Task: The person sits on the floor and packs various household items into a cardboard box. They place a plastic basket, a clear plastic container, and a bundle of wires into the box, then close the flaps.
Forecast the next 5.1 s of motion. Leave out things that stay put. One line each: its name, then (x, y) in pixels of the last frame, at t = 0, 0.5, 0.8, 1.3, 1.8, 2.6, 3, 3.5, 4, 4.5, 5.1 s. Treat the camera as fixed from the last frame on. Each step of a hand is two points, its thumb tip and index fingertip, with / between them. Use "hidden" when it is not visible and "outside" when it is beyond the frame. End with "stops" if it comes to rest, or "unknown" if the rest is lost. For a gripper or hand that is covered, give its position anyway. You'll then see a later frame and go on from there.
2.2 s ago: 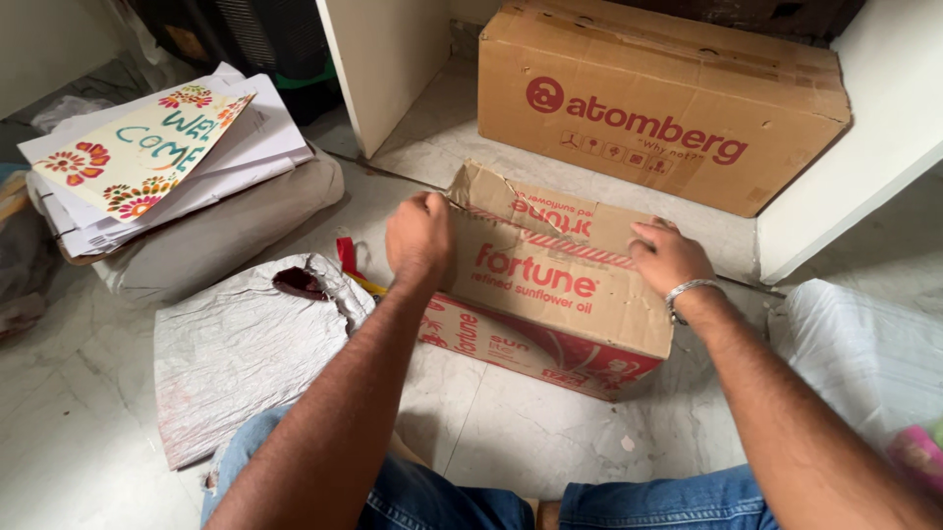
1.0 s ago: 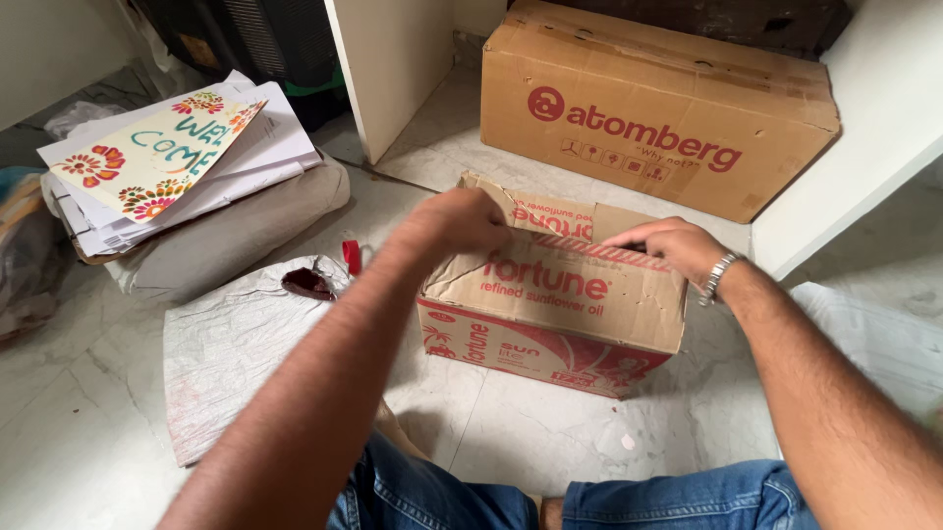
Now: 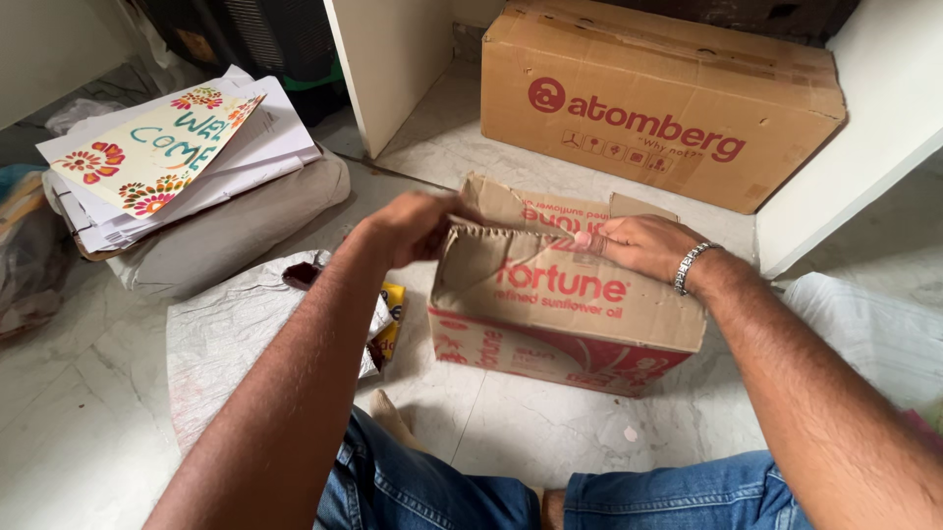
red and brown Fortune cardboard box: (563, 289) (579, 289) (584, 290) (580, 282) (570, 279) (577, 282) (573, 280) (573, 290) (569, 290) (560, 293) (567, 283)
left hand: (467, 205)/(479, 224) (520, 267)/(541, 236) (528, 276)/(559, 230) (485, 220)/(505, 157) (462, 208)/(467, 160) (597, 252)/(591, 239) (655, 289)/(647, 257) (736, 282)/(686, 271) (704, 277)/(674, 282) (611, 212)/(654, 249) (667, 262)/(639, 201)
right hand: (579, 243)/(601, 262) (599, 230)/(653, 253) (718, 262)/(699, 238) (691, 273)/(698, 245) (682, 258)/(677, 250) (700, 237)/(692, 233) (690, 229)/(674, 194) (722, 232)/(713, 175) (707, 260)/(686, 233) (671, 235)/(675, 205) (694, 220)/(703, 194)

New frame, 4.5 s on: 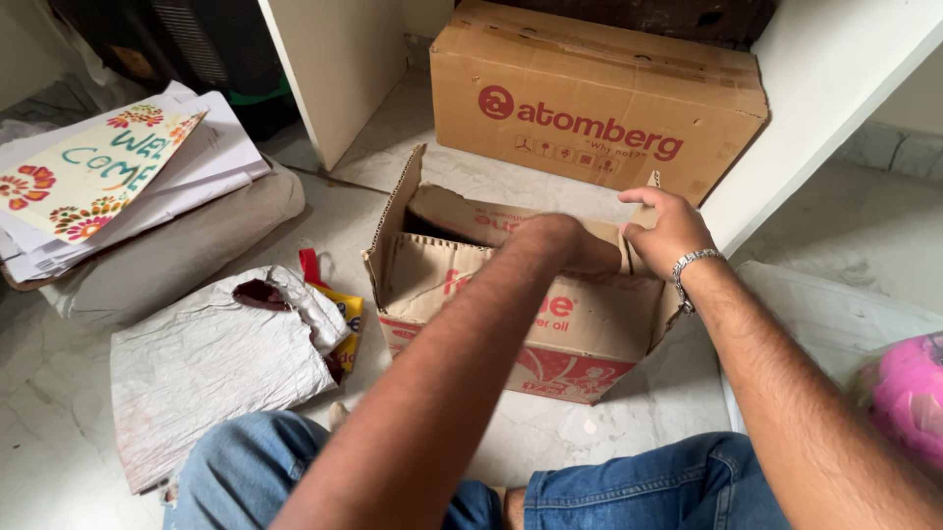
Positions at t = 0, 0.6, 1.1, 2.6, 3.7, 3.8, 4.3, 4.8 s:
left hand: (562, 206)/(606, 240) (614, 253)/(588, 195) (627, 271)/(628, 228) (625, 263)/(606, 242) (620, 263)/(602, 214) (622, 263)/(603, 215) (590, 226)/(580, 183) (497, 176)/(436, 128)
right hand: (622, 226)/(625, 197) (642, 210)/(650, 185) (643, 206)/(649, 201) (625, 201)/(631, 191) (636, 205)/(625, 196) (639, 204)/(629, 187) (636, 211)/(633, 187) (631, 215)/(633, 190)

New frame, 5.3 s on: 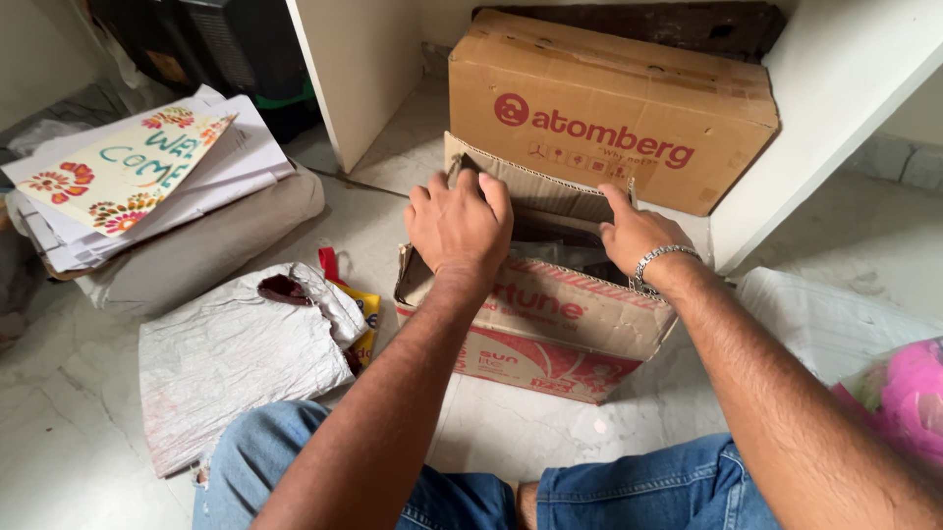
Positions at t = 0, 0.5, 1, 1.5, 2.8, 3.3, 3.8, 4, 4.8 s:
left hand: (485, 177)/(473, 190) (499, 191)/(475, 189) (441, 234)/(439, 191) (489, 266)/(452, 222) (521, 300)/(509, 185) (494, 261)/(496, 208) (471, 205)/(452, 176) (454, 200)/(454, 204) (461, 238)/(449, 202)
right hand: (605, 231)/(610, 188) (569, 276)/(606, 201) (569, 282)/(601, 207) (572, 278)/(585, 220) (599, 260)/(589, 201) (566, 245)/(582, 238) (515, 234)/(522, 229) (519, 225)/(532, 234) (523, 255)/(525, 224)

